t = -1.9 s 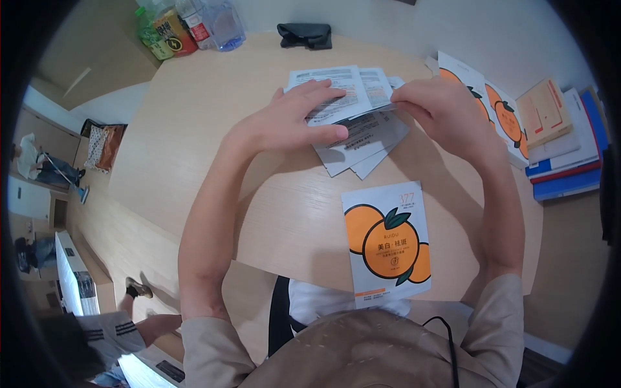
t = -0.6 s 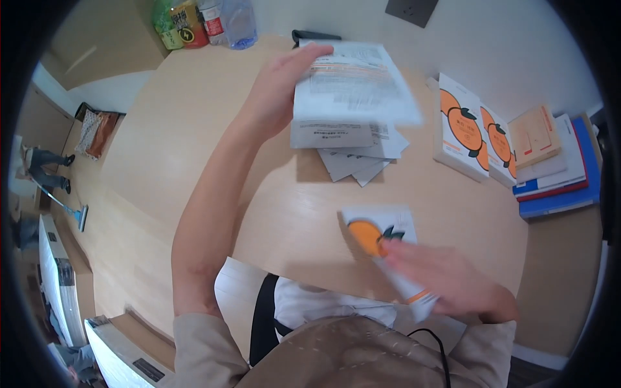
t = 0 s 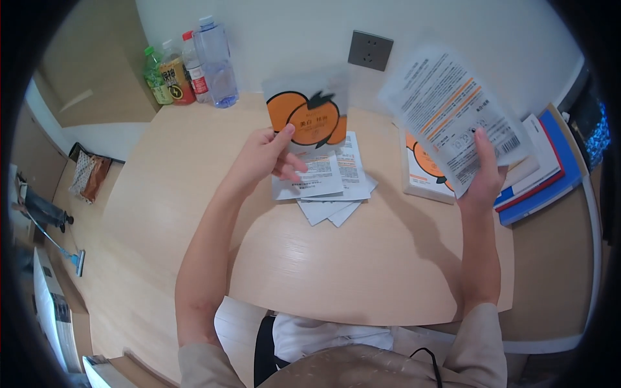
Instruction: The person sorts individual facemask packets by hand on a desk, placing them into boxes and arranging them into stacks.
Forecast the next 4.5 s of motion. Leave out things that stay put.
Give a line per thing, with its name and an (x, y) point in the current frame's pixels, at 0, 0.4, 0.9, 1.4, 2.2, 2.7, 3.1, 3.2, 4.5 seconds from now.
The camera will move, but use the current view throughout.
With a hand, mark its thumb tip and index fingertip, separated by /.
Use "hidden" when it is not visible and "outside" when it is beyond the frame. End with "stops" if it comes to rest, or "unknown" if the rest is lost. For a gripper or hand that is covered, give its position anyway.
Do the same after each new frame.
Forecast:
stack of orange-print facemask packets: (308, 114) (315, 130) (341, 128) (347, 148) (252, 97) (335, 140) (356, 158) (358, 154) (265, 97)
orange-print facemask packet: (454, 118) (334, 143) (340, 128) (346, 148) (252, 97) (331, 140) hidden hidden hidden
orange-print facemask packet: (310, 177) (310, 177) hidden hidden (313, 169) (372, 164) (364, 158) (363, 152) (268, 98)
orange-print facemask packet: hidden hidden hidden hidden (315, 141) (315, 141) (315, 141) (315, 141) (337, 166)
left hand: (291, 123)/(297, 149) (310, 137)/(318, 157) (331, 157)/(333, 144) (336, 171)/(336, 164) (256, 113)/(252, 105) (338, 161)/(338, 154) (355, 178)/(353, 165) (353, 173)/(352, 161) (272, 119)/(268, 110)
right hand: (475, 133)/(473, 110) (343, 175)/(324, 151) (343, 179)/(372, 106) (358, 157)/(359, 140) (326, 204)/(324, 189) (390, 121)/(399, 127) (374, 122)/(386, 129) (374, 120)/(389, 108) (354, 200)/(345, 184)

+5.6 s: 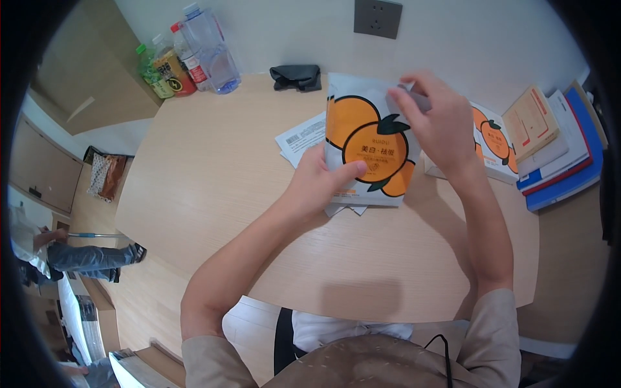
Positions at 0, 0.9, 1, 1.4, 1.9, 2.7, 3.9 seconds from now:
stack of orange-print facemask packets: (372, 142) (329, 108) (287, 84) (256, 84) (343, 122) (361, 129) (266, 91)
orange-print facemask packet: (374, 144) (329, 108) (286, 84) (256, 84) (339, 123) hidden hidden
orange-print facemask packet: (309, 145) (309, 145) (309, 145) (321, 174) (397, 153) (362, 131) (265, 91)
left hand: (370, 165)/(367, 146) (332, 138)/(330, 127) (298, 118)/(294, 106) (268, 106)/(262, 97) (350, 161)/(348, 141) (360, 155)/(358, 138) (273, 107)/(269, 99)
right hand: (392, 100)/(401, 92) (352, 143)/(362, 109) (353, 153)/(367, 108) (352, 215)/(337, 191) (405, 101)/(413, 99) (391, 90)/(427, 47) (368, 202)/(354, 179)

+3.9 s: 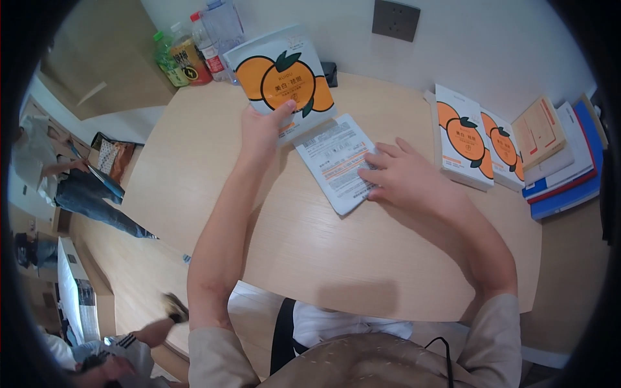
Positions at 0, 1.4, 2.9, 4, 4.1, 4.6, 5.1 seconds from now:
white facemask box with orange print: (464, 138) (464, 138) (464, 138) (464, 138) (464, 138) (464, 138) (464, 169)
stack of orange-print facemask packets: (284, 83) (359, 107) (362, 119) (373, 112) (370, 111) (376, 114) (469, 124)
left hand: (291, 100)/(287, 92) (350, 137)/(349, 123) (356, 148)/(354, 135) (365, 150)/(358, 122) (363, 147)/(355, 121) (366, 151)/(355, 124) (327, 116)/(339, 118)
right hand: (378, 198)/(366, 176) (394, 113)/(401, 92) (372, 145)/(374, 122) (382, 149)/(370, 123) (378, 146)/(368, 121) (377, 143)/(375, 123) (467, 144)/(468, 133)

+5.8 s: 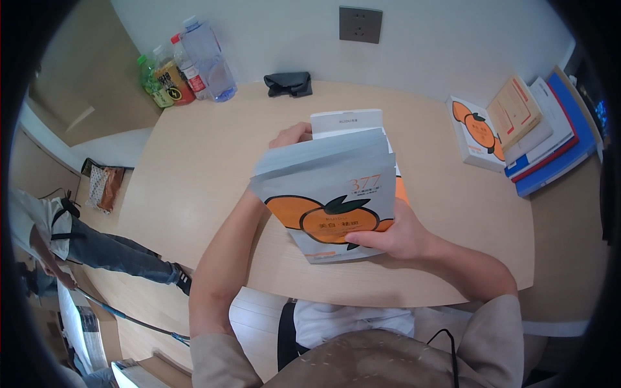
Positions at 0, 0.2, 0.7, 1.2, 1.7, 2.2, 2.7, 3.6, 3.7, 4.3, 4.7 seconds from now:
white facemask box with orange print: (354, 145) (350, 143) (363, 170) (365, 167) (363, 165) (356, 164) (358, 159) (358, 157) (354, 155) (346, 152) (353, 151)
stack of orange-print facemask packets: (330, 202) (343, 192) (513, 37) (396, 35) (399, 40) (399, 49) (374, 113) hidden hidden hidden hidden
left hand: (322, 144)/(317, 137) (324, 142)/(328, 130) (318, 145)/(345, 143) (335, 150)/(355, 149) (328, 151)/(357, 147) (317, 155)/(350, 138) (329, 152)/(344, 134) (336, 147)/(334, 114) (337, 144)/(341, 123) (309, 104)/(321, 100) (314, 96)/(323, 90)
right hand: (351, 241)/(343, 204) (355, 229)/(351, 199) (554, 72)/(514, 30) (405, 72)/(387, 57) (414, 60)/(401, 53) (401, 84)/(398, 63) (424, 111)/(411, 58) (434, 137)/(452, 83) (423, 135)/(440, 72) (412, 99)/(398, 106) (407, 98)/(388, 106)

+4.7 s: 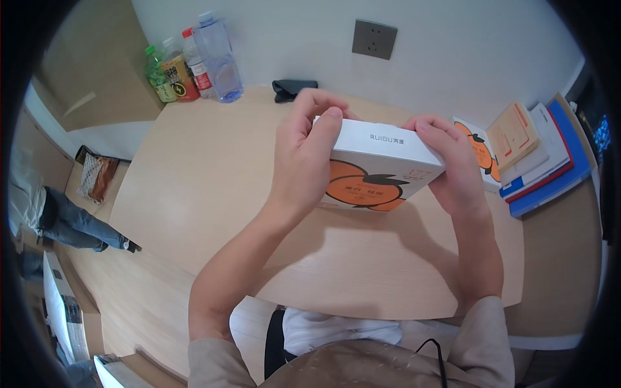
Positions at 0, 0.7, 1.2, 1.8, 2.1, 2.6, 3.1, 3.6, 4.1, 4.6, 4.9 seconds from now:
white facemask box with orange print: (374, 170) (371, 180) (356, 183) (422, 136) (426, 136) (426, 136) (426, 136) (369, 167) (354, 190) (369, 170) (373, 159)
left hand: (336, 110)/(344, 105) (348, 111)/(339, 106) (319, 144)/(315, 139) (318, 146)/(315, 138) (320, 147)/(316, 139) (318, 157)/(317, 144) (316, 159)/(313, 145) (325, 151)/(314, 137) (334, 139)/(328, 130) (343, 144)/(328, 104) (353, 160)/(335, 95)
right hand: (423, 121)/(403, 127) (404, 119)/(399, 114) (340, 206)/(349, 160) (411, 162)/(408, 129) (355, 184)/(357, 145) unknown

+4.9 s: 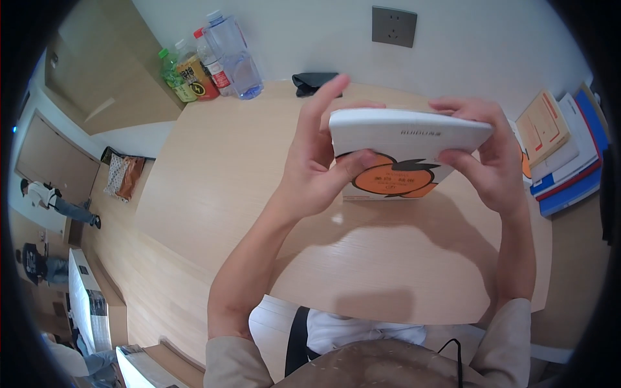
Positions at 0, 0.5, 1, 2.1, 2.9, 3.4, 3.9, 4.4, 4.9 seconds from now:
white facemask box with orange print: (398, 157) (395, 157) (398, 150) (355, 210) (420, 154) (455, 144) stops
stack of orange-print facemask packets: hidden (398, 124) (412, 102) hidden (483, 92) (357, 173) (363, 180) (365, 179) (287, 136)
orange-print facemask packet: hidden hidden hidden hidden hidden (355, 173) (376, 173) (382, 152) (369, 173)
left hand: (376, 159)/(353, 88) (366, 154)/(361, 114) (373, 158)/(333, 101) (343, 154)/(353, 153) (362, 121)/(352, 114) (335, 130)/(344, 136) (343, 147)/(341, 152) (340, 156)/(344, 150) (281, 112)/(279, 100)
right hand: (443, 157)/(450, 121) (461, 177)/(449, 152) (481, 117)/(465, 135) (413, 155)/(402, 162) (527, 78)/(512, 70) (404, 142)/(394, 150) (408, 141)/(403, 150) (422, 125)/(418, 136) (388, 207)/(384, 185)

